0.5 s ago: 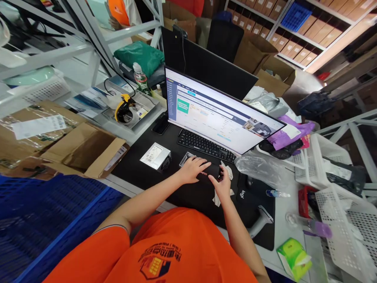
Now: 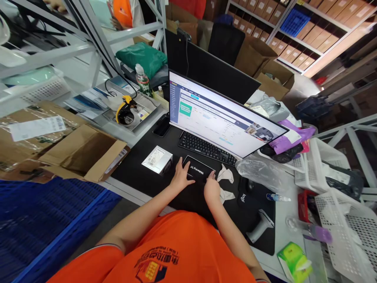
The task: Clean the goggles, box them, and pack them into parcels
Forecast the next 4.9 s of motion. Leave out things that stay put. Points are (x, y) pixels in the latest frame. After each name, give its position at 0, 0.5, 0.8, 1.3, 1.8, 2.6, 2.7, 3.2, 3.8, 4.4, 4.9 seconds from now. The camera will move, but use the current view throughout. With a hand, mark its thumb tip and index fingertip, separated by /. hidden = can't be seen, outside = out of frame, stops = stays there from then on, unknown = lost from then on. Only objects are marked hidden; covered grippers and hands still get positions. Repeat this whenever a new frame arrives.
black goggle pouch: (198, 169) (198, 168) (194, 168) (206, 191) (206, 204) (194, 204) (193, 205) (205, 209) hidden hidden hidden
open inner goggle box: (197, 173) (197, 172) (193, 171) (199, 195) (203, 205) (194, 207) (193, 208) (205, 212) hidden hidden hidden
white goggle box sleeve: (158, 160) (158, 160) (158, 160) (158, 177) (167, 191) (165, 194) (165, 195) (174, 198) (192, 198) (203, 195) (198, 195)
left hand: (192, 181)/(190, 162) (193, 183)/(192, 162) (180, 166)/(169, 149) (143, 177)/(141, 172) (154, 189)/(154, 189) (154, 191)/(153, 183) (154, 191)/(153, 183) (162, 193)/(160, 186) (180, 201)/(171, 182) (201, 211)/(191, 182) (191, 211)/(190, 184)
right hand: (208, 179)/(212, 170) (203, 176)/(204, 177) (200, 182)/(203, 178) (205, 206)/(214, 205) (211, 218)/(214, 215) (195, 211)/(202, 210) (190, 208)/(196, 206) (219, 204)/(223, 193) (206, 196)/(209, 183) (199, 207)/(200, 193) (196, 212)/(194, 201)

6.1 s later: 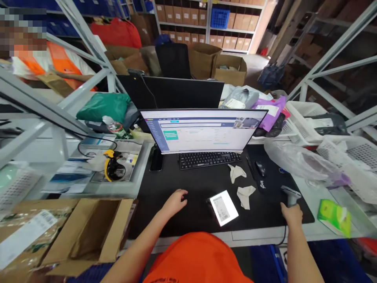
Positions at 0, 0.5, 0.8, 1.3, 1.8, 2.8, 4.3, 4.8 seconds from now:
grey barcode scanner: (291, 198) (291, 201) (260, 229) (263, 228) (275, 201) stops
clear plastic bag: (297, 161) (297, 161) (297, 161) (297, 161) (297, 161) (304, 164) (299, 170) (299, 170)
left hand: (185, 201)/(188, 194) (186, 215)/(188, 211) (187, 213)/(188, 210) (185, 215)/(188, 210) (185, 215)/(187, 210) (188, 214)/(187, 208) stops
right hand: (281, 203)/(295, 206) (279, 197)/(282, 197) (257, 249)/(258, 242) (258, 245)/(260, 238) (272, 205)/(275, 206) (272, 167)/(271, 163) (261, 172)/(259, 166) (261, 172)/(259, 166)

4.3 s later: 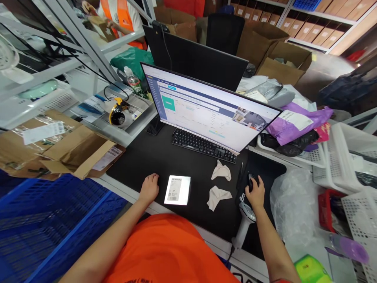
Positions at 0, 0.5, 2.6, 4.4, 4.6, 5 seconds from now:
pale yellow sticker sheet: hidden hidden hidden (150, 76) (135, 78) (98, 121)
left hand: (155, 184)/(158, 177) (155, 184)/(158, 177) (157, 184)/(161, 177) (144, 84)/(147, 82) (133, 81)/(136, 78) (96, 143)/(106, 125)
right hand: (248, 186)/(250, 179) (249, 186)/(250, 179) (315, 202)/(312, 191) unknown

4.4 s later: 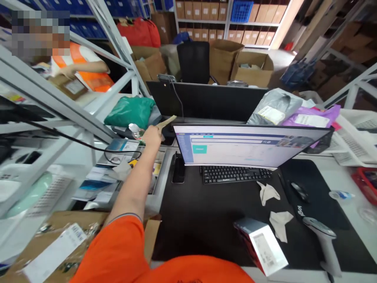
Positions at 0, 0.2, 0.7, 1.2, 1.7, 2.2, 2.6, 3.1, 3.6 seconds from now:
pale yellow sticker sheet: (164, 124) (160, 136) (205, 232) (217, 271) (214, 265) (211, 252) (205, 244) (199, 239) (190, 231)
left hand: (160, 134)/(161, 131) (160, 141)/(159, 135) (220, 265)/(198, 224) (220, 279)/(214, 263) (223, 281)/(216, 264) (219, 270)/(214, 251) (206, 252)/(204, 240) (201, 246)/(199, 236) (185, 229)/(187, 222)

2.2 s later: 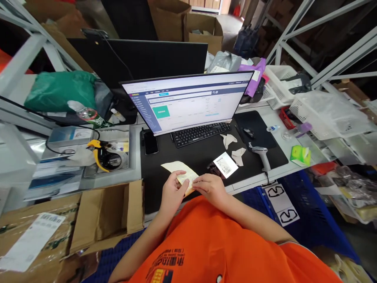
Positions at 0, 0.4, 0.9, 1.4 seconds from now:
pale yellow sticker sheet: (183, 174) (178, 174) (174, 174) (166, 173)
left hand: (189, 180)/(186, 175) (179, 176)/(178, 173) (175, 176)/(175, 174) (161, 172)/(162, 170)
right hand: (193, 187)/(191, 189) (223, 167)/(222, 168) (230, 161)/(227, 162) (233, 156)/(235, 152)

